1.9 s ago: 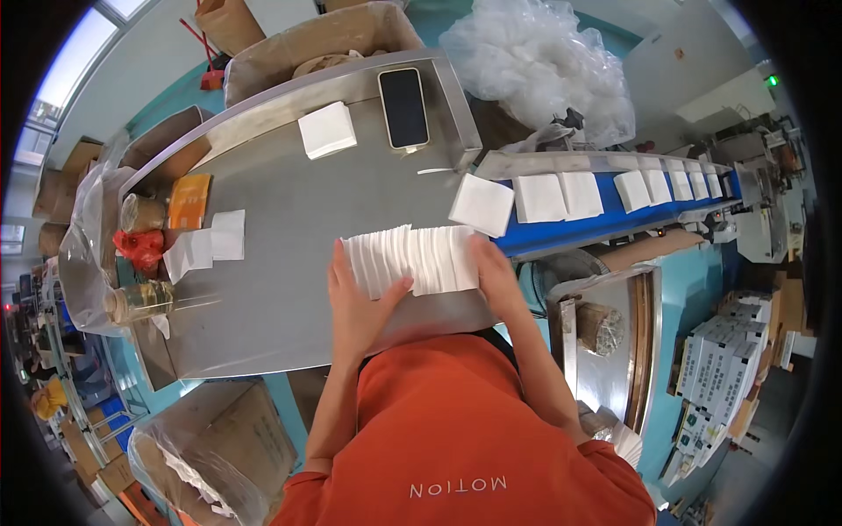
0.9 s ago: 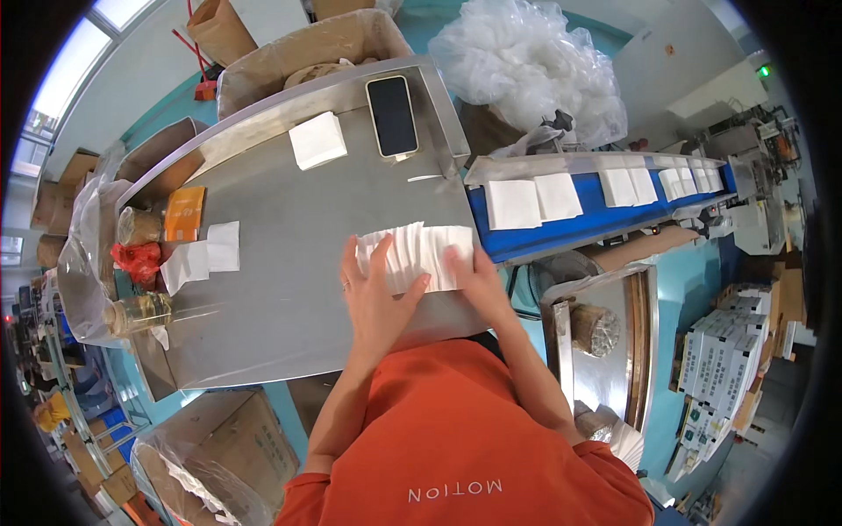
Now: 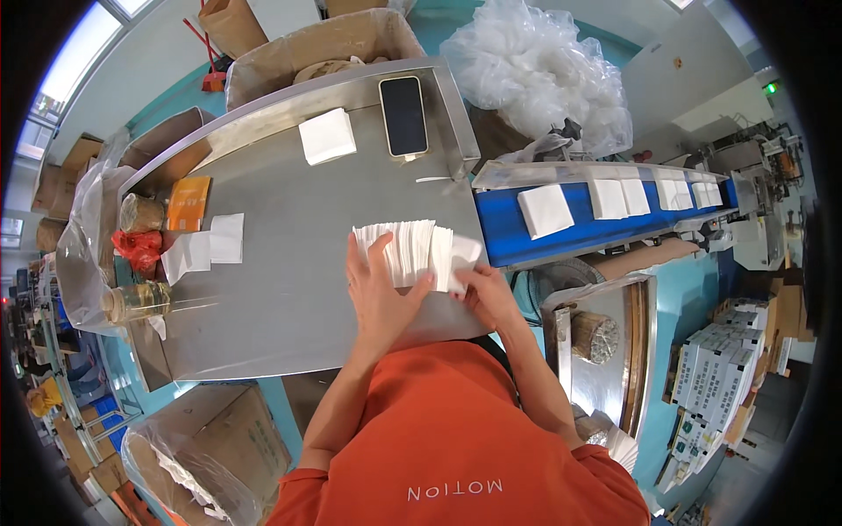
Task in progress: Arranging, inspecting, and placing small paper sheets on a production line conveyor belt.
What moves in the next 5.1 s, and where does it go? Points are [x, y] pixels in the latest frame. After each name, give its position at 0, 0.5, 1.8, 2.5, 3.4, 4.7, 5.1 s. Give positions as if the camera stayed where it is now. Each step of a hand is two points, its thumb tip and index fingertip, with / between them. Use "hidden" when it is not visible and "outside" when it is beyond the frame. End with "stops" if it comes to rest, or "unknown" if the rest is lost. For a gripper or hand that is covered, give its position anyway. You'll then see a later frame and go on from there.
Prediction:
short row of folded white paper sheets: [401, 254] [367, 255] [322, 275] [328, 264] stops
left hand: [425, 278]/[387, 237] [381, 277]/[355, 241] [335, 284]/[306, 266] [342, 273]/[313, 254] [344, 278]/[314, 260] stops
right hand: [460, 263]/[451, 266] [456, 254]/[454, 254] [461, 255]/[469, 223] [350, 146]/[364, 137] [350, 132]/[359, 129] [345, 129]/[349, 118] [345, 129]/[337, 119]

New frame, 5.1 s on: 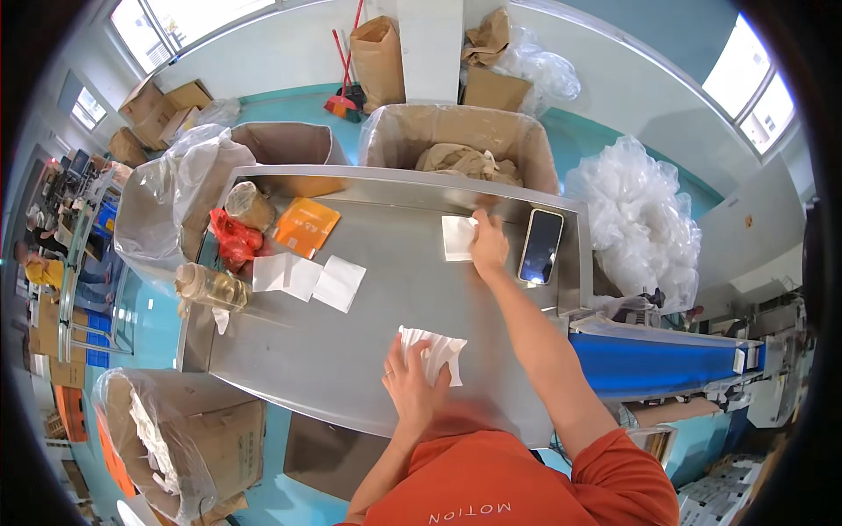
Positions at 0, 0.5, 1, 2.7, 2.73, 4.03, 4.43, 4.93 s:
short row of folded white paper sheets: [432, 354] [427, 343] [510, 365] [520, 373] [528, 376] [537, 372] stops
left hand: [443, 368]/[425, 345] [436, 356]/[417, 330] [518, 383]/[514, 354] [534, 394]/[511, 341] [536, 394]/[510, 340] [542, 393]/[518, 350] [539, 395]/[523, 356] [544, 399]/[534, 365]
right hand: [479, 230]/[476, 218] [511, 273]/[511, 262] [540, 373]/[536, 365] [550, 385]/[541, 381] [557, 384]/[547, 380] [573, 378]/[562, 375] [570, 380]/[559, 380] [567, 381]/[554, 383]

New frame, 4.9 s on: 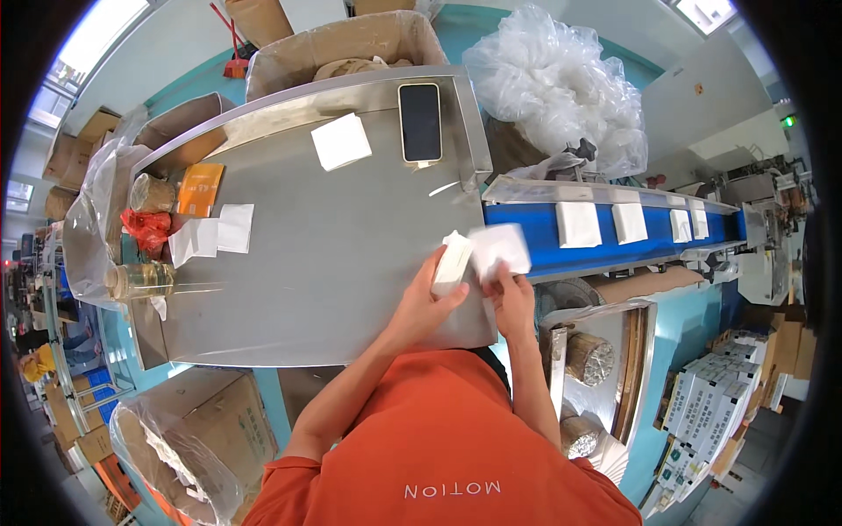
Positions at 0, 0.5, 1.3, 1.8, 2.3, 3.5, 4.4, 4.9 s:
creased white paper sheet: [193, 241] [193, 241] [180, 288] hidden hidden hidden hidden hidden
flat white paper sheet: [236, 227] [236, 227] [188, 291] hidden hidden hidden hidden hidden
left hand: [466, 287]/[449, 252] [443, 192]/[439, 183] [203, 277]/[180, 273] [167, 379]/[167, 383] [220, 305]/[208, 302] [621, 400]/[622, 376] [595, 378]/[594, 369] [588, 402]/[582, 382]
right hand: [495, 262]/[484, 267] [515, 269]/[508, 266] [479, 258]/[484, 264] [391, 263]/[405, 263] [372, 271]/[388, 273] [606, 439]/[607, 440] outside outside

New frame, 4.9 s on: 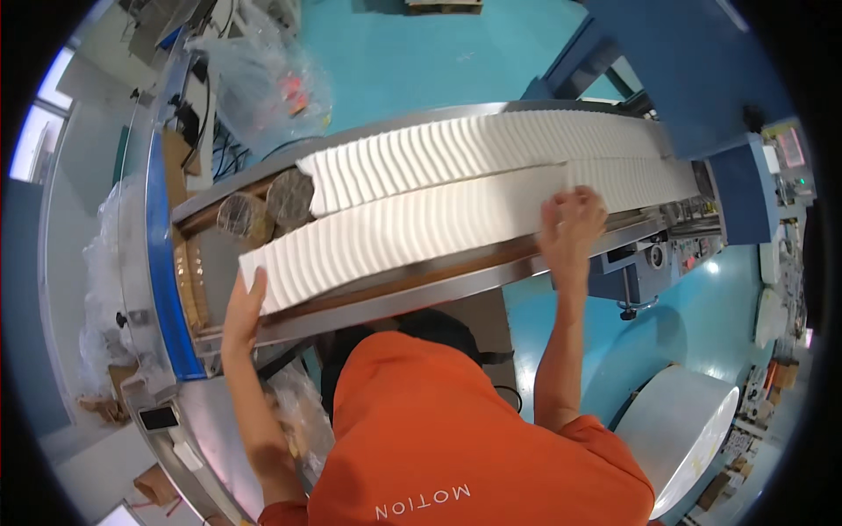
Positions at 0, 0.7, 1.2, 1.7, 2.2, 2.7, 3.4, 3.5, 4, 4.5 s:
long row of folded white paper sheets: [405, 230] [311, 277] [271, 485] [247, 477] [218, 466] stops
tape-wrapped cylindrical weight: [243, 218] [243, 218] [243, 218] [243, 218] [243, 218] [247, 235] [465, 215] [465, 215] [465, 215] hidden
left hand: [257, 271]/[262, 261] [234, 324]/[214, 292] [324, 518]/[329, 518] [304, 497]/[325, 509] [285, 470]/[297, 468] [280, 460]/[261, 462] [267, 457]/[244, 460] [266, 457]/[245, 460] [278, 463]/[252, 480] [181, 466]/[178, 474]
right hand: [545, 207]/[556, 200] [436, 253]/[454, 209] [234, 445]/[207, 412] [203, 460]/[194, 446] [184, 452]/[166, 450] [253, 252]/[244, 208] [476, 261]/[490, 248] [436, 260]/[439, 242] [282, 451]/[275, 420] [254, 453]/[271, 420]

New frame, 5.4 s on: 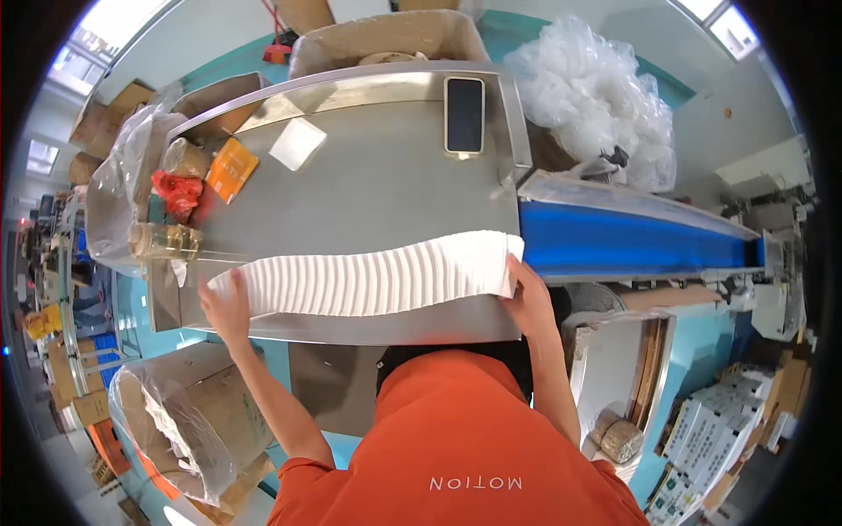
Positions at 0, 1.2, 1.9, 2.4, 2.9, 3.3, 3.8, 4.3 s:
long row of folded white paper sheets: [368, 283] [374, 278] [383, 280] [388, 278] [392, 276] [395, 275] [402, 272] [401, 270]
left hand: [236, 271]/[209, 281] [286, 263]/[246, 264] [269, 266]/[233, 263] [277, 265]/[241, 260] [285, 265]/[247, 260] [289, 261]/[250, 255] [296, 261]/[256, 255] [307, 261]/[266, 252]
right hand: [515, 256]/[502, 251] [512, 270]/[511, 257] [499, 270]/[490, 270] [496, 271]/[487, 270] [515, 281]/[508, 281] [507, 273]/[495, 275] stops

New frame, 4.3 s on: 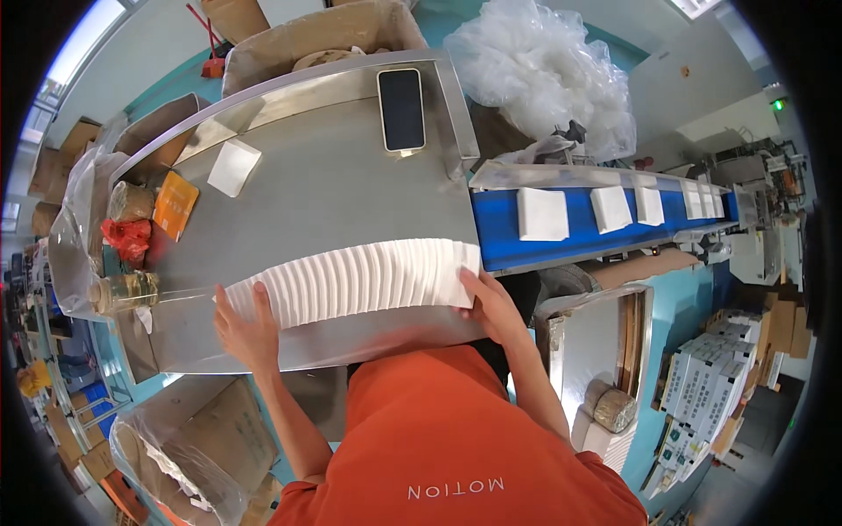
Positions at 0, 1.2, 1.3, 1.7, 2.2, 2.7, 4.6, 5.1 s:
long row of folded white paper sheets: [353, 280] [353, 279] [358, 279] [357, 278] [369, 278] [362, 272] [378, 271] [380, 268]
right hand: [465, 269]/[454, 270] [473, 269]/[465, 266] [489, 249]/[479, 248] [472, 267]/[465, 265] [460, 272]/[450, 273] [444, 258]/[431, 259] [477, 268]/[469, 269] [475, 258]/[468, 263]

